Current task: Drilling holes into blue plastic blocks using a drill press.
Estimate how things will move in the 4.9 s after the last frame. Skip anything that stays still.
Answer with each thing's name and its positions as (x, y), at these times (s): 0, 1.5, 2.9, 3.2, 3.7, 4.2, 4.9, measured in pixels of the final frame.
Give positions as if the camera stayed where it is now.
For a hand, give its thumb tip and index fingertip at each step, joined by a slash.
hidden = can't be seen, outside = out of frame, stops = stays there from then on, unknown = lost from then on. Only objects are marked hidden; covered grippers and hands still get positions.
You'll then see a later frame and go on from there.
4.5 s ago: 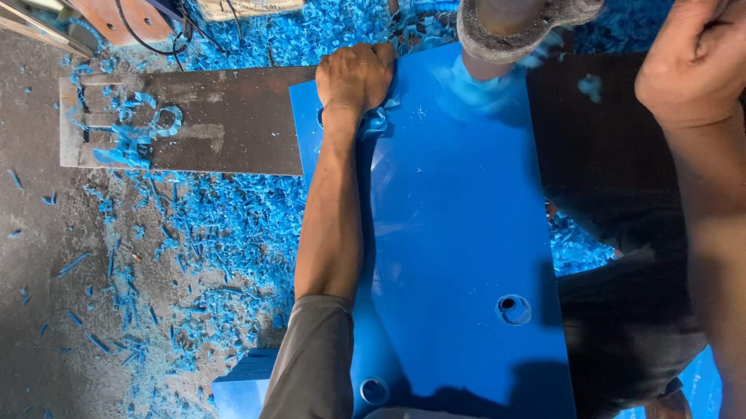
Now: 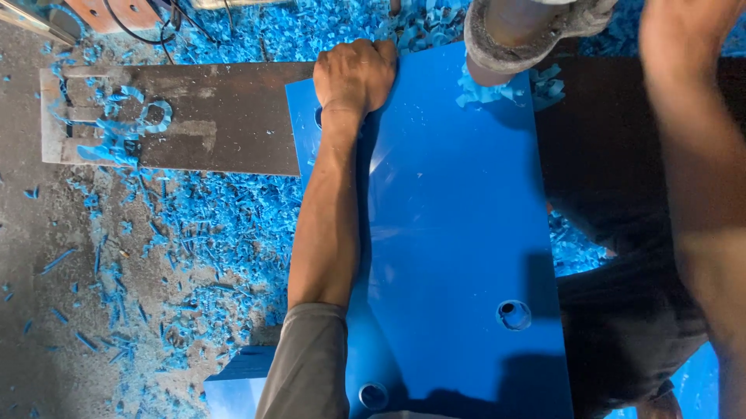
blue plastic plate with holes: (443, 242) (435, 245) (428, 244) (434, 239) (434, 240) (433, 235) (437, 241)
left hand: (380, 48)/(375, 58) (375, 40)/(367, 56) (371, 42)/(363, 55) (371, 31)/(354, 54) (373, 30)/(357, 51) stops
right hand: outside (511, 400)/(507, 380) (480, 250)/(492, 245) (501, 90)/(517, 65) (493, 262)/(492, 251) (496, 81)/(505, 60) (516, 89)/(537, 52)

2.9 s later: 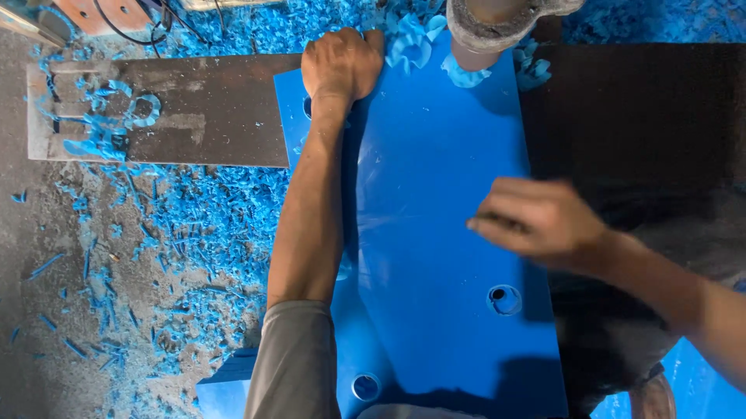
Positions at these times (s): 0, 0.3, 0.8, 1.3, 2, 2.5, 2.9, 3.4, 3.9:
right hand: (478, 228)/(490, 224) (496, 74)/(510, 50) (491, 241)/(489, 231) (490, 68)/(498, 48) (510, 73)/(529, 37) (526, 279)/(516, 270) (536, 88)/(547, 60) unknown

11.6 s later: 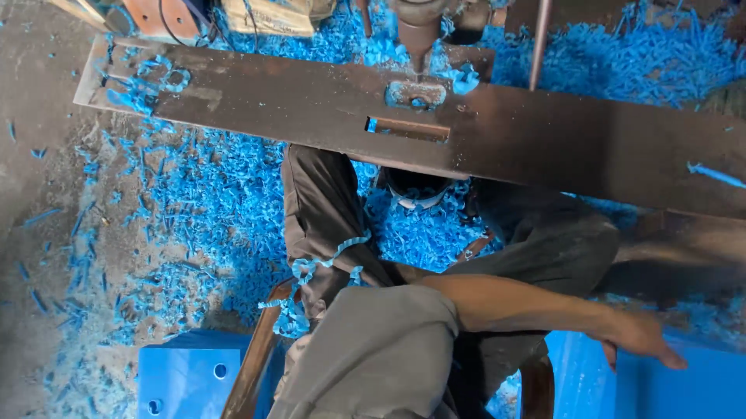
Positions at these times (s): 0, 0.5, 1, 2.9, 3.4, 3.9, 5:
blue plastic plate with holes: (685, 384) (489, 325) (335, 180) (302, 106) (331, 126) (329, 132) (325, 137)
left hand: (691, 365)/(692, 348) (362, 291)/(380, 281) (196, 229)/(211, 231) (390, 173)/(403, 140) (358, 27)/(345, 29) (355, 26)/(341, 46) (348, 34)/(335, 58)

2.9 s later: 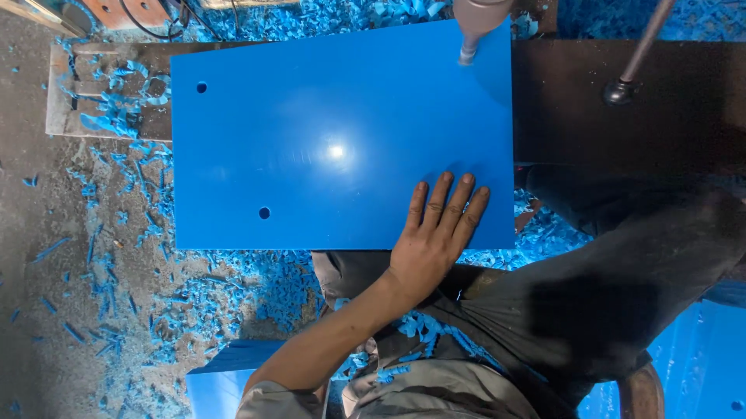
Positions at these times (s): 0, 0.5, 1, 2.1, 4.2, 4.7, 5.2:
blue plastic plate with holes: (344, 142) (367, 146) (359, 146) (355, 152) (356, 157) stops
left hand: (460, 221)/(483, 189) (404, 19)/(378, 15) (391, 10)/(368, 32) (382, 21)/(360, 49) (369, 19)/(350, 38) (372, 27)/(353, 50) (370, 31)/(355, 55)

